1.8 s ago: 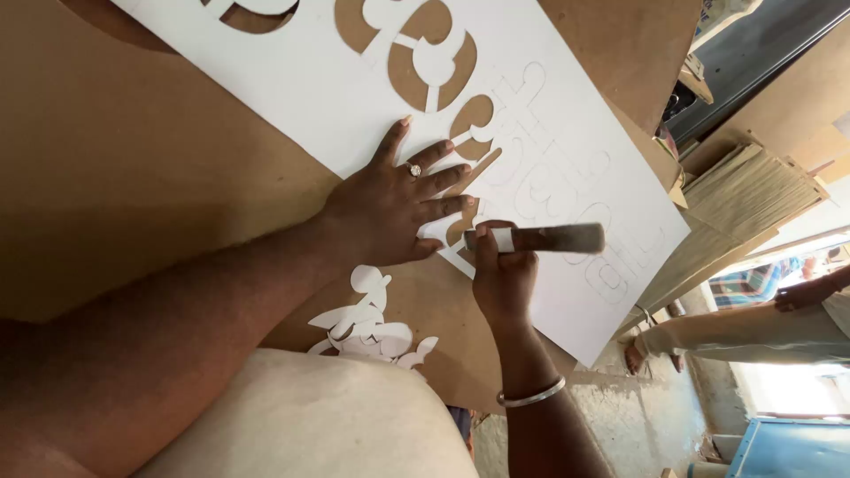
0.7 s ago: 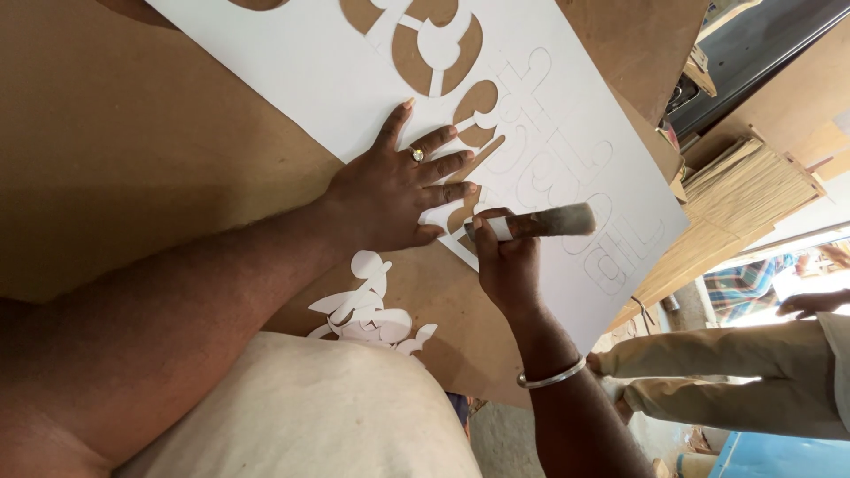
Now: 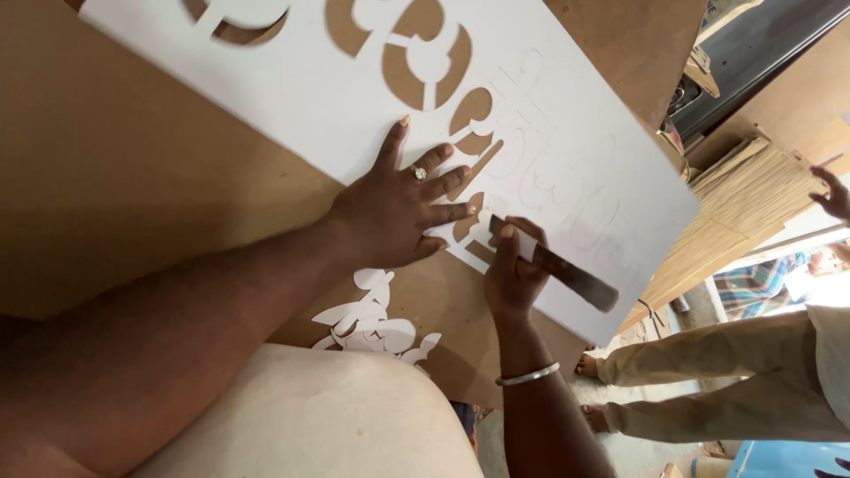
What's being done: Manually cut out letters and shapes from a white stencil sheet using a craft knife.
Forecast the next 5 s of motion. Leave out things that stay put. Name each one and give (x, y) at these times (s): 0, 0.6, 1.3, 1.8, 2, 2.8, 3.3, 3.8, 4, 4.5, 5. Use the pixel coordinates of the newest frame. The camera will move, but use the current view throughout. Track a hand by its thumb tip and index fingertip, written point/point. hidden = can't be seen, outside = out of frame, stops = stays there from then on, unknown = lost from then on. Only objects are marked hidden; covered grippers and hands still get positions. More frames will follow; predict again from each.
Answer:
white stencil sheet: (442, 116) (429, 130) (429, 129) (429, 129) (429, 129) (429, 129) (430, 128) (467, 89) stops
flat metal craft knife: (552, 264) (555, 252) (553, 251) (551, 250) (552, 247) (547, 252) (562, 292) (499, 272) (535, 247) (530, 221) (529, 218)
left hand: (444, 245)/(470, 205) (451, 253)/(477, 211) (451, 253)/(477, 212) (454, 254)/(480, 212) (454, 253)/(480, 210) (453, 254)/(477, 213) (451, 261)/(475, 216) (426, 194)/(448, 145) stops
right hand: (508, 228)/(510, 221) (505, 231)/(500, 229) (503, 230)/(498, 227) (501, 228)/(496, 229) (501, 227)/(496, 228) (497, 233)/(494, 235) (547, 245)/(549, 226) (484, 257)/(487, 235) (487, 222)/(485, 210) (478, 205)/(473, 201) (478, 204)/(473, 201)

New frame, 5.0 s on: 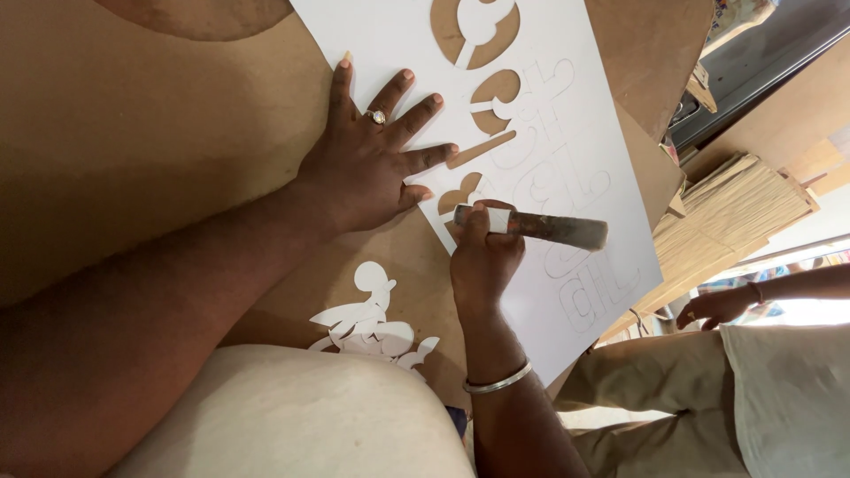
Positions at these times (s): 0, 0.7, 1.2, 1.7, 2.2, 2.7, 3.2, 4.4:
white stencil sheet: (471, 88) (471, 88) (474, 88) (504, 74) (513, 66) stops
flat metal craft knife: (530, 224) (529, 224) (541, 242) (518, 297) (533, 236) (546, 143) (536, 139) (536, 125)
left hand: (430, 199)/(450, 152) (429, 198)/(450, 151) (429, 203)/(450, 152) (424, 168)/(453, 106) (435, 173)/(453, 132) (435, 187)/(451, 141) (435, 188)/(451, 140) (437, 188)/(453, 147)
right hand: (479, 208)/(474, 205) (477, 206)/(469, 204) (488, 216)/(489, 212) (504, 258)/(505, 234) (484, 198)/(484, 183) (485, 149)/(484, 142) (482, 149)/(485, 165) (481, 148)/(482, 157)

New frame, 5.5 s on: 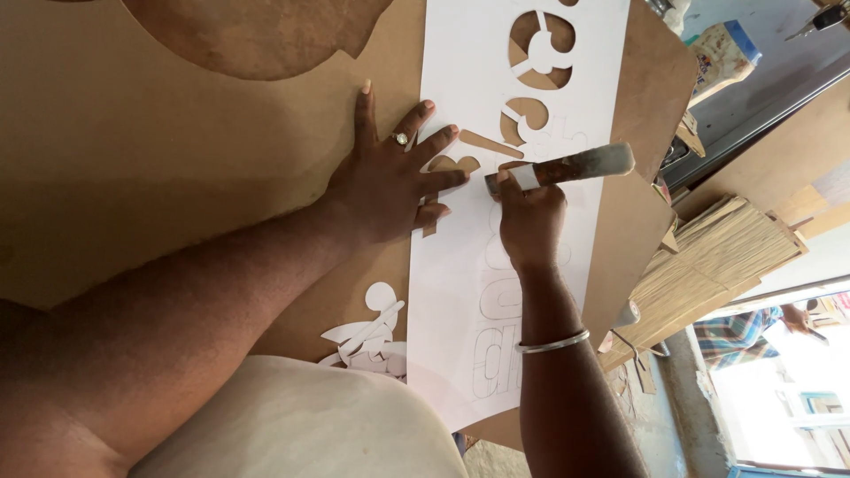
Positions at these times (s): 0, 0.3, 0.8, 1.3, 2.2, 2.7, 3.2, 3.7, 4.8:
white stencil sheet: (518, 104) (518, 104) (518, 104) (518, 104) (518, 106) (469, 128) (452, 149) stops
flat metal craft knife: (558, 170) (556, 170) (550, 150) (550, 155) (566, 240) (599, 256) (563, 267) (564, 255) (558, 276)
left hand: (445, 215)/(460, 173) (444, 215)/(459, 173) (443, 216)/(460, 172) (445, 214)/(459, 174) (448, 219)/(460, 175) (459, 275)/(467, 226) (460, 276)/(477, 231) stops
right hand: (503, 175)/(500, 177) (499, 174)/(499, 177) (496, 168)/(497, 186) (496, 175)/(497, 184) (520, 214)/(519, 208) (571, 219)/(577, 210) (520, 248)/(512, 246) (520, 238)/(512, 238) (514, 252)/(509, 249)

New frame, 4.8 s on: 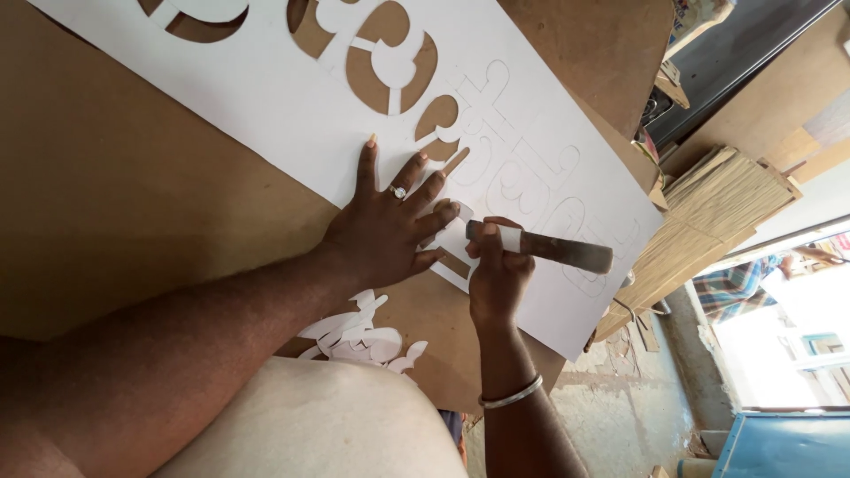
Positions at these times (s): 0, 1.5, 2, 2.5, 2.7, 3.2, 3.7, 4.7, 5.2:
white stencil sheet: (412, 125) (412, 125) (413, 122) (410, 121) (411, 119) (412, 120) (413, 118) (453, 101) (461, 88)
flat metal craft knife: (538, 246) (549, 272) (548, 272) (543, 273) (533, 272) (513, 299) (542, 290) (574, 388) (595, 406)
left hand: (436, 258)/(452, 203) (463, 256)/(458, 244) (409, 260)/(426, 206) (396, 267)/(409, 212) (396, 265)/(405, 210) (404, 262)/(405, 204) (401, 263)/(407, 200) (408, 182)/(400, 108) (413, 166)/(390, 84)
right hand: (491, 225)/(486, 222) (515, 240)/(512, 233) (515, 239)/(510, 232) (506, 242)/(504, 232) (494, 243)/(493, 234) (469, 271)/(469, 258) (541, 250)/(545, 234) (548, 360)/(536, 352) unknown

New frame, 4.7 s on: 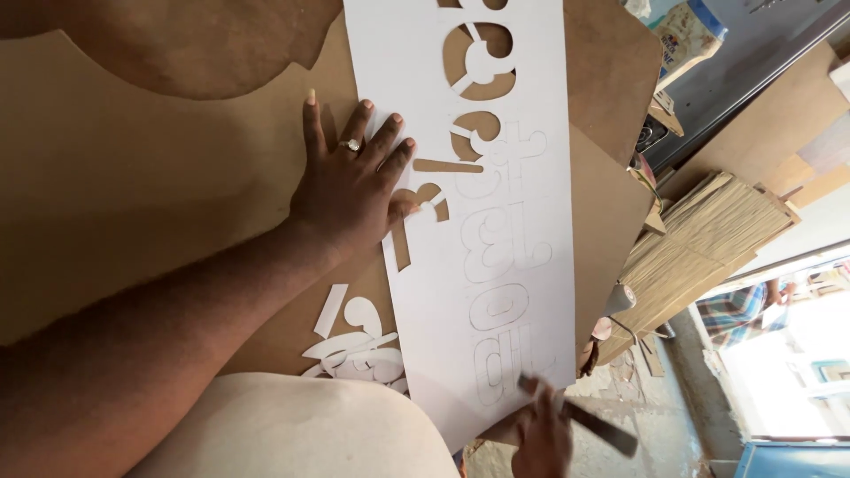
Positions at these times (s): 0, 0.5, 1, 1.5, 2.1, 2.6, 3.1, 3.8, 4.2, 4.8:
flat metal craft knife: (578, 414) (599, 433) (638, 468) (629, 171) (514, 192) (511, 191) (511, 173) (502, 180) (517, 188) (517, 180)
left hand: (415, 210)/(409, 141) (420, 195)/(399, 118) (408, 214)/(402, 129) (411, 219)/(406, 135) stops

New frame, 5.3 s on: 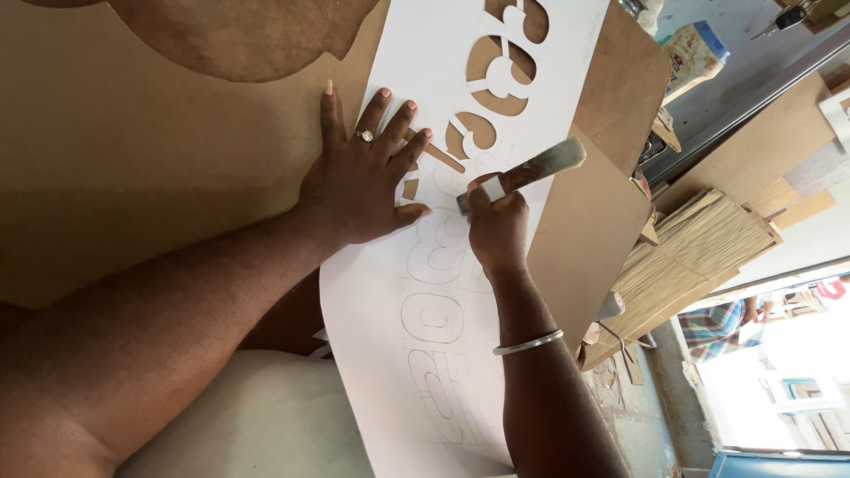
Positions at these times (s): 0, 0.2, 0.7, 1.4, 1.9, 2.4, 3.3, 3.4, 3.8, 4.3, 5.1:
white stencil sheet: (475, 119) (475, 119) (487, 129) (477, 144) stops
flat metal craft knife: (521, 177) (522, 182) (479, 292) (532, 158) (531, 155) (531, 156) (524, 133) (522, 135) (538, 155) (522, 144) (523, 132)
left hand: (426, 211)/(424, 129) (425, 215)/(423, 130) (413, 191)/(445, 107) (411, 199)/(445, 116) stops
right hand: (475, 188)/(468, 193) (476, 192)/(471, 197) (469, 243)/(476, 221) (489, 155)/(482, 153) (488, 149)/(477, 157) (489, 150)/(478, 160) (480, 144)/(479, 149) (480, 146)/(477, 152) (489, 147)/(483, 153) (481, 135)/(470, 143) (480, 135)/(464, 149)

